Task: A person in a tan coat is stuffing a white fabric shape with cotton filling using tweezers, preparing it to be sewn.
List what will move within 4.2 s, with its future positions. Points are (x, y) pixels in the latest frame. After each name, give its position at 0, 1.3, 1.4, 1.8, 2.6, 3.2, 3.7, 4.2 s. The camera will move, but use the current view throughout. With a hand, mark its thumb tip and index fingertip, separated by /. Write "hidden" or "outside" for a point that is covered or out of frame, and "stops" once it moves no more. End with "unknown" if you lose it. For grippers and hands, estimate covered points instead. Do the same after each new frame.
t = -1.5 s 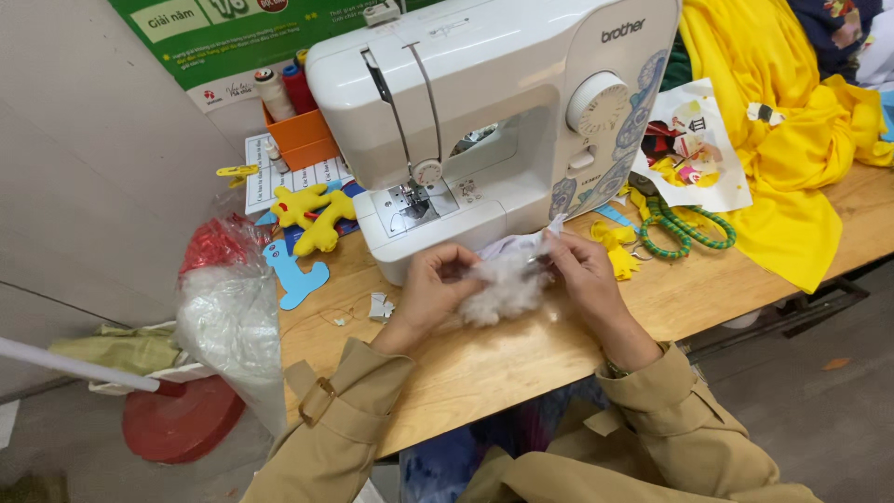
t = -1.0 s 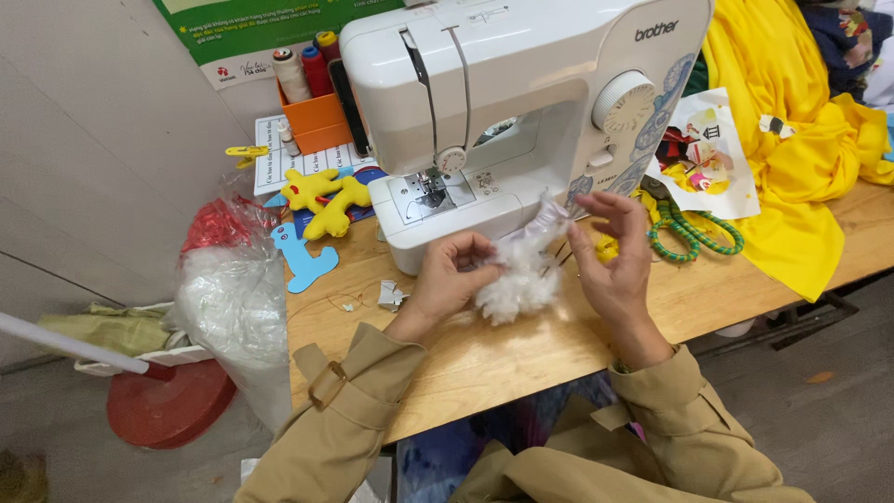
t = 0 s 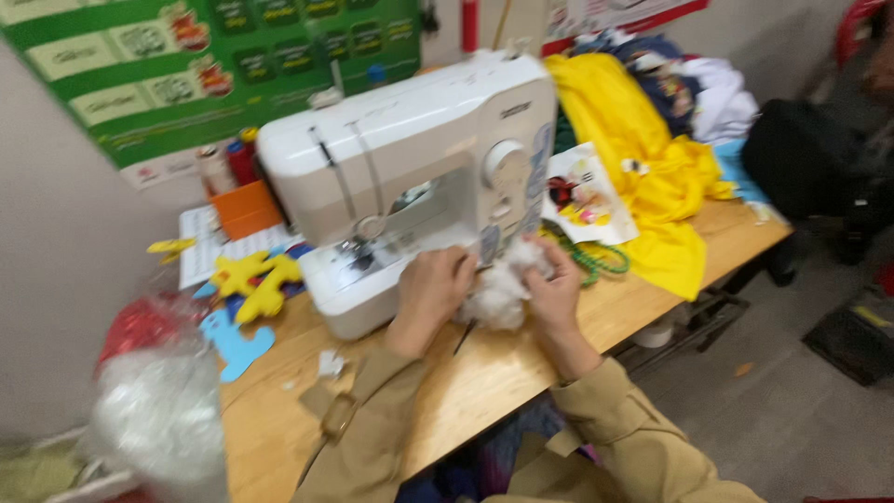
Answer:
white fabric toy shape: (478, 270) (375, 335) (377, 335) (382, 333) (428, 295) (433, 314) (423, 334) (426, 333)
clump of white cotton stuffing: (506, 286) (449, 294) (451, 296) (442, 308) (450, 308) (450, 327) stops
left hand: (475, 259)/(466, 262) (433, 298)/(439, 281) (437, 298)/(441, 279) (440, 299)/(443, 275) (439, 293)/(439, 269) (443, 293)/(451, 271) (446, 292)/(447, 289) (445, 289)/(444, 283)
right hand: (521, 270)/(528, 238) (441, 296)/(436, 279) (442, 296)/(438, 285) (436, 299)/(431, 292) (453, 307)/(439, 284) (445, 306)/(430, 308) (441, 298)/(437, 297) (445, 292)/(455, 278)

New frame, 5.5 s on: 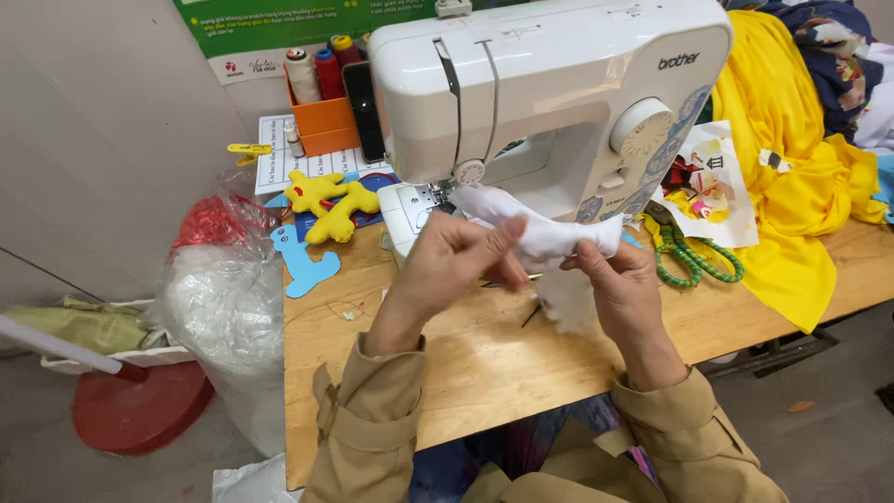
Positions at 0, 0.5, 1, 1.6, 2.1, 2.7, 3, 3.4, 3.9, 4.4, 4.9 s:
white fabric toy shape: (538, 232) (479, 225) (472, 241) (485, 236) (472, 235) (459, 228) (466, 230) (513, 265) (491, 245) (495, 252) (493, 258)
clump of white cotton stuffing: (568, 299) (568, 299) (568, 299) (568, 299) (568, 299) (568, 299) (568, 299) (560, 253) (611, 230) (596, 253) (563, 266)
left hand: (529, 226)/(528, 276) (496, 220)/(489, 225) (531, 260)/(513, 236) (509, 237)/(495, 236) (517, 243)/(498, 225) (504, 231)/(487, 219) (514, 230)/(499, 218) (555, 306)/(545, 280) (530, 258)/(525, 244) (529, 266)/(525, 251) (531, 274)/(498, 243)
right hand: (584, 245)/(576, 243) (545, 225)/(540, 233) (491, 307)/(492, 284) (483, 304)/(478, 266) (514, 257)/(515, 241) (586, 226)/(579, 209) (588, 269)/(602, 234) (558, 251)/(562, 244) (618, 227)/(620, 205) (576, 271)/(583, 249) (550, 282)/(549, 260)

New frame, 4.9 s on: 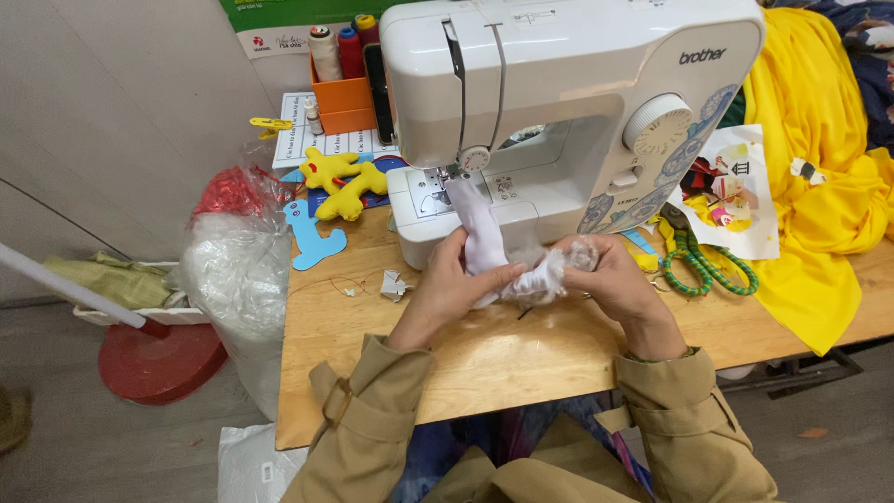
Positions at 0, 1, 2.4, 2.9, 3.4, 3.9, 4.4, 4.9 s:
white fabric toy shape: (492, 251) (475, 259) (494, 244) (496, 253) (502, 243) (481, 254) (487, 256) (501, 251)
clump of white cotton stuffing: (556, 265) (530, 270) (525, 243) stops
left hand: (524, 271)/(497, 237) (528, 292)/(518, 275) (529, 292)/(533, 274) (539, 295)/(539, 273) (523, 275)/(523, 275) (507, 276)/(503, 273) (564, 314)/(542, 296) (511, 275)/(492, 262)
right hand: (547, 281)/(549, 259) (532, 295)/(532, 280) (531, 297)/(533, 272) (529, 298)/(538, 276) (540, 287)/(548, 269) (530, 296)/(524, 274) (509, 298)/(521, 282) (520, 296)/(520, 284)

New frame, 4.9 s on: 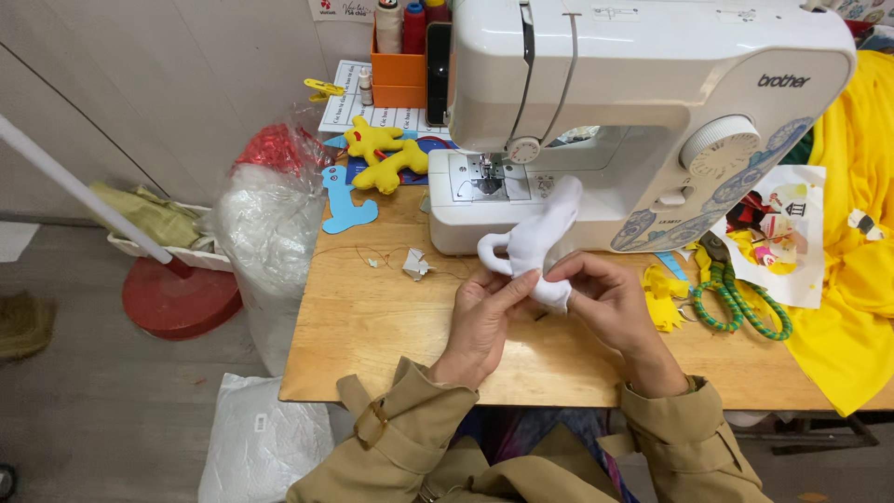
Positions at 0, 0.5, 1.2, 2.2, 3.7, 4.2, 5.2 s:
white fabric toy shape: (534, 243) (531, 248) (524, 247) (526, 267) (550, 293) (550, 304) (553, 308)
left hand: (540, 268)/(522, 253) (561, 291)/(539, 266) (563, 280)/(544, 268) (546, 263)/(533, 258) (569, 292)/(552, 276) (564, 290)/(546, 274) (561, 291)/(548, 279)
right hand: (544, 292)/(547, 280) (538, 289)/(556, 277) (538, 279)/(548, 270) (538, 286)/(541, 276) (546, 284)/(570, 286) (537, 283)/(553, 280) (545, 285)/(571, 295)

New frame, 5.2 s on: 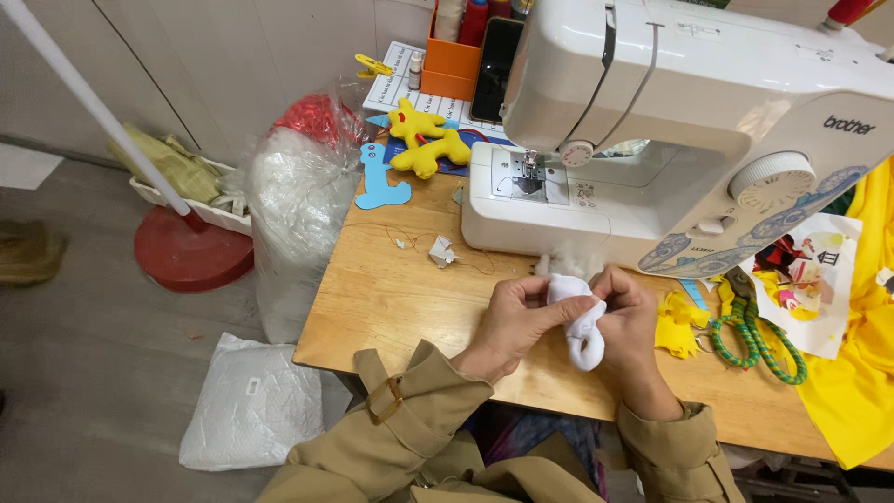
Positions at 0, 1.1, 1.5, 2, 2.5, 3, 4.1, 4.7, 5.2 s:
left hand: (592, 300)/(579, 287) (572, 280)/(561, 275) (587, 301)/(568, 291) (577, 281)/(564, 276) (592, 300)/(575, 289) (580, 289)/(575, 279) (580, 281)/(568, 277) (581, 283)/(566, 274) (581, 287)/(574, 282)
right hand: (572, 293)/(597, 307) (562, 292)/(575, 287) (559, 300)/(578, 301) (565, 291)/(577, 291) (570, 295)/(587, 308) (573, 278)/(594, 302) (571, 298)/(596, 281) (577, 297)/(590, 284) (589, 274)/(608, 308)

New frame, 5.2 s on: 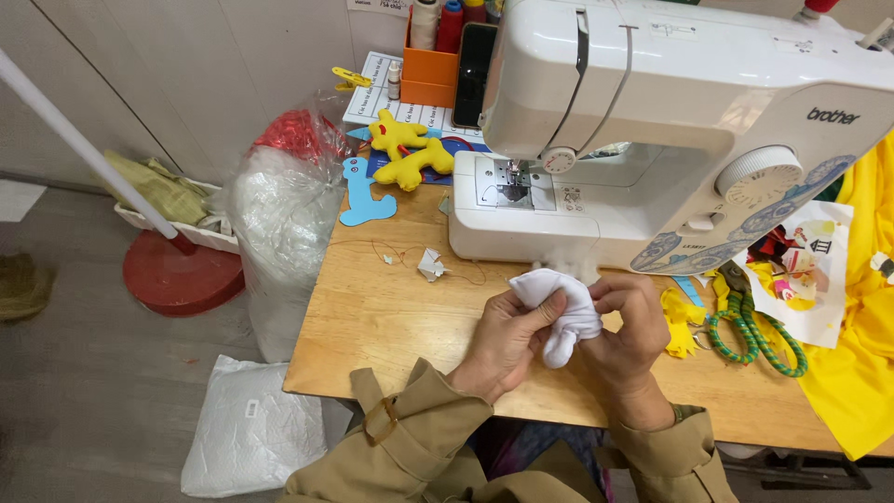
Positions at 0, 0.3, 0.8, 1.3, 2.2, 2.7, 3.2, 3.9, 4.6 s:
white fabric toy shape: (564, 310) (558, 305) (564, 308) (555, 305) (535, 287) (529, 296) (549, 284) (540, 277) (493, 247)
left hand: (567, 294)/(561, 289) (546, 280)/(549, 274) (549, 277)/(548, 273) (525, 263)/(518, 269) (521, 267)/(517, 264) (491, 255)/(470, 226) (535, 352)/(490, 316) (562, 306)/(552, 288) (522, 271)/(519, 255)
right hand: (575, 282)/(595, 315) (572, 294)/(577, 306) (564, 292)/(591, 297) (573, 312)/(588, 290) (536, 321)/(545, 302) (533, 335)/(539, 315) (551, 319)/(559, 305) (550, 316)/(566, 300) (544, 321)/(569, 250)

